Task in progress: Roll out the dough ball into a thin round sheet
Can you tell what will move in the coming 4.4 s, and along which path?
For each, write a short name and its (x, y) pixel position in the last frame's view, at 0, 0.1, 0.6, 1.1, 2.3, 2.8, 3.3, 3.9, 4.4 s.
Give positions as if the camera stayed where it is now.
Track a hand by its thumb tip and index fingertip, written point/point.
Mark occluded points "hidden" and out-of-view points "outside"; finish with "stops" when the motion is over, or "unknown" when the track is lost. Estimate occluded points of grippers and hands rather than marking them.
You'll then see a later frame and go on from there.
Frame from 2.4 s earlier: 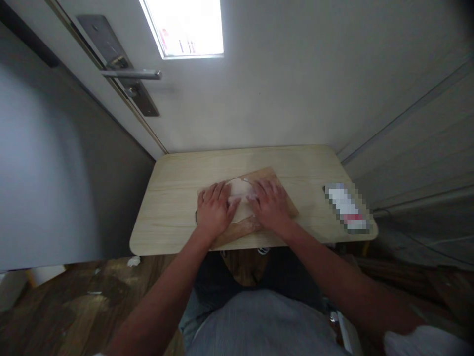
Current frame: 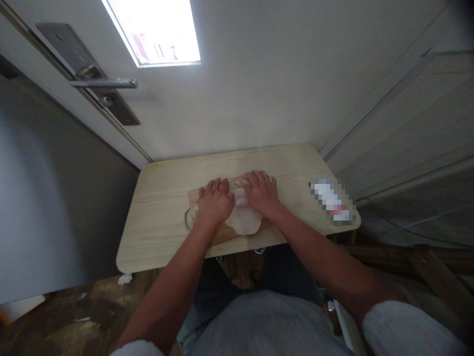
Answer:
left hand: (230, 194)/(229, 181) (231, 192)/(229, 180) (234, 179)/(228, 180) (233, 175)/(226, 180) (235, 181)/(229, 183) (233, 172)/(228, 178) (234, 172)/(228, 175) (241, 197)/(233, 187) (231, 218)/(228, 210)
right hand: (246, 183)/(246, 175) (245, 182)/(246, 175) (243, 171)/(246, 169) (242, 168)/(246, 167) (246, 178)/(249, 172) (246, 166)/(249, 164) (246, 165)/(249, 164) (254, 190)/(252, 180) (251, 187)/(250, 177)

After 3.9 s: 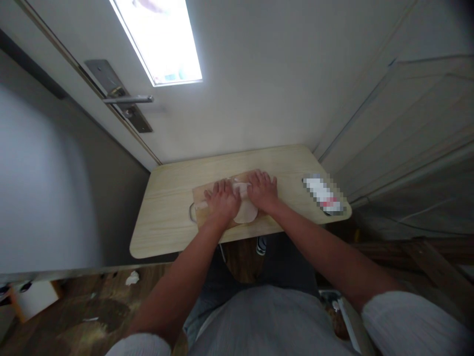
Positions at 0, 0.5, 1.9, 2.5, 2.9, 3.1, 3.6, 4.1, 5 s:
wooden rolling pin: (242, 192) (237, 199) (227, 187) (224, 189) (228, 192) (231, 194) (237, 194) (235, 187) (232, 184)
left hand: (237, 190)/(231, 182) (229, 209)/(227, 203) (221, 185)/(217, 185) (217, 177)/(213, 182) (220, 185)/(217, 187) (222, 190)/(218, 194) (234, 187)/(228, 194) (230, 179)/(226, 180) (226, 164)/(223, 167)
right hand: (250, 185)/(249, 177) (247, 183)/(247, 175) (230, 172)/(231, 167) (224, 168)/(231, 166) (230, 176)/(234, 169) (236, 185)/(238, 173) (240, 182)/(241, 172) (237, 176)/(240, 168) (235, 161)/(240, 161)

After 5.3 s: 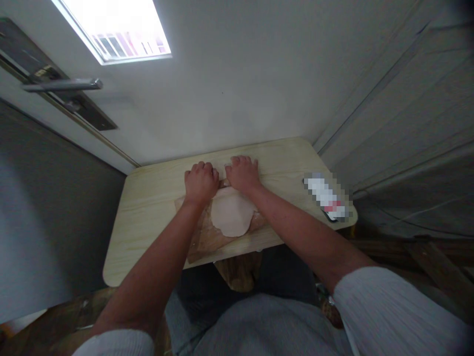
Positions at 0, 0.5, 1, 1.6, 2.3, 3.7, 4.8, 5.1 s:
wooden rolling pin: (224, 191) (227, 198) (231, 205) (233, 198) (232, 190) (235, 206) (232, 193) (231, 188)
left hand: (215, 171)/(212, 172) (220, 188)/(216, 183) (215, 199)/(209, 206) (221, 186)/(219, 179) (221, 171)/(218, 169) (225, 202)/(219, 188) (222, 179)/(219, 171) (221, 172)/(218, 167)
right hand: (228, 166)/(232, 162) (233, 183)/(236, 171) (244, 195)/(246, 181) (244, 182)/(246, 174) (241, 168)/(247, 162) (246, 197)/(249, 182) (240, 177)/(244, 165) (238, 171)/(244, 160)

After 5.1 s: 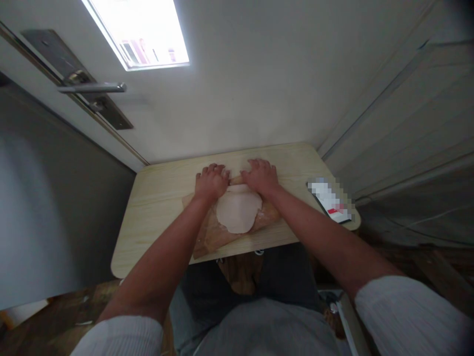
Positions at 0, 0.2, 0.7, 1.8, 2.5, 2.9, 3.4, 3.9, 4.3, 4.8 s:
wooden rolling pin: (236, 188) (236, 186) (237, 189) (242, 203) (241, 188) (240, 185) (240, 186) (242, 196) (239, 208) (226, 212)
left hand: (228, 172)/(225, 168) (228, 168)/(224, 166) (228, 172)/(225, 169) (232, 202)/(228, 186) (233, 171)/(230, 164) (232, 165)/(230, 162) (232, 168)/(229, 165) (233, 188)/(230, 181) (233, 216)/(226, 201) (212, 229)/(206, 223)
right hand: (244, 172)/(250, 162) (243, 167)/(250, 159) (244, 171)/(251, 162) (252, 201)/(256, 185) (249, 173)/(252, 163) (247, 167)/(253, 158) (249, 171)/(253, 161) (250, 188)/(254, 176) (254, 209)/(256, 195) (234, 191)/(236, 180)

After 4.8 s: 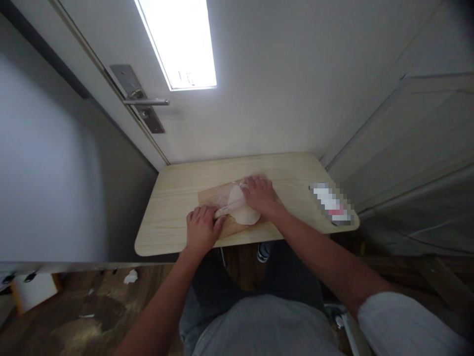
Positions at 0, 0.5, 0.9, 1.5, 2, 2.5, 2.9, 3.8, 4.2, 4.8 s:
wooden rolling pin: (236, 205) (232, 201) (229, 199) (227, 195) (225, 193) (227, 195) (231, 199) (238, 204) (235, 204) (231, 200)
left hand: (223, 217)/(218, 213) (225, 202)/(220, 192) (222, 194)/(219, 187) (218, 187)/(217, 184) (214, 182)/(214, 182) (217, 186)/(216, 183) (223, 195)/(221, 189) (234, 216)/(230, 202) (231, 211)/(227, 199) (225, 202)/(223, 194)
right hand: (244, 187)/(245, 179) (238, 182)/(240, 174) (234, 176)/(237, 170) (229, 169)/(236, 169) (226, 163)/(234, 163) (228, 168)/(235, 168) (234, 177)/(239, 171) (241, 185)/(246, 178) (236, 182)/(240, 174) (229, 175)/(237, 168)

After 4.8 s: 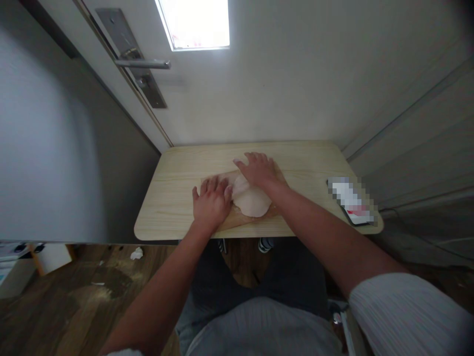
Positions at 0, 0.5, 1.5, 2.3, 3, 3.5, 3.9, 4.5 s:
left hand: (231, 191)/(229, 182) (225, 182)/(224, 176) (218, 172)/(218, 173) (221, 177)/(221, 172) (230, 189)/(229, 181) (238, 201)/(234, 187) (238, 200)/(233, 185) (234, 192)/(231, 181)
right hand: (237, 161)/(246, 154) (232, 155)/(244, 151) (225, 150)/(234, 149) (227, 156)/(238, 150) (236, 165)/(245, 155) (248, 175)/(253, 163) (248, 174)/(252, 163) (241, 168)/(247, 159)

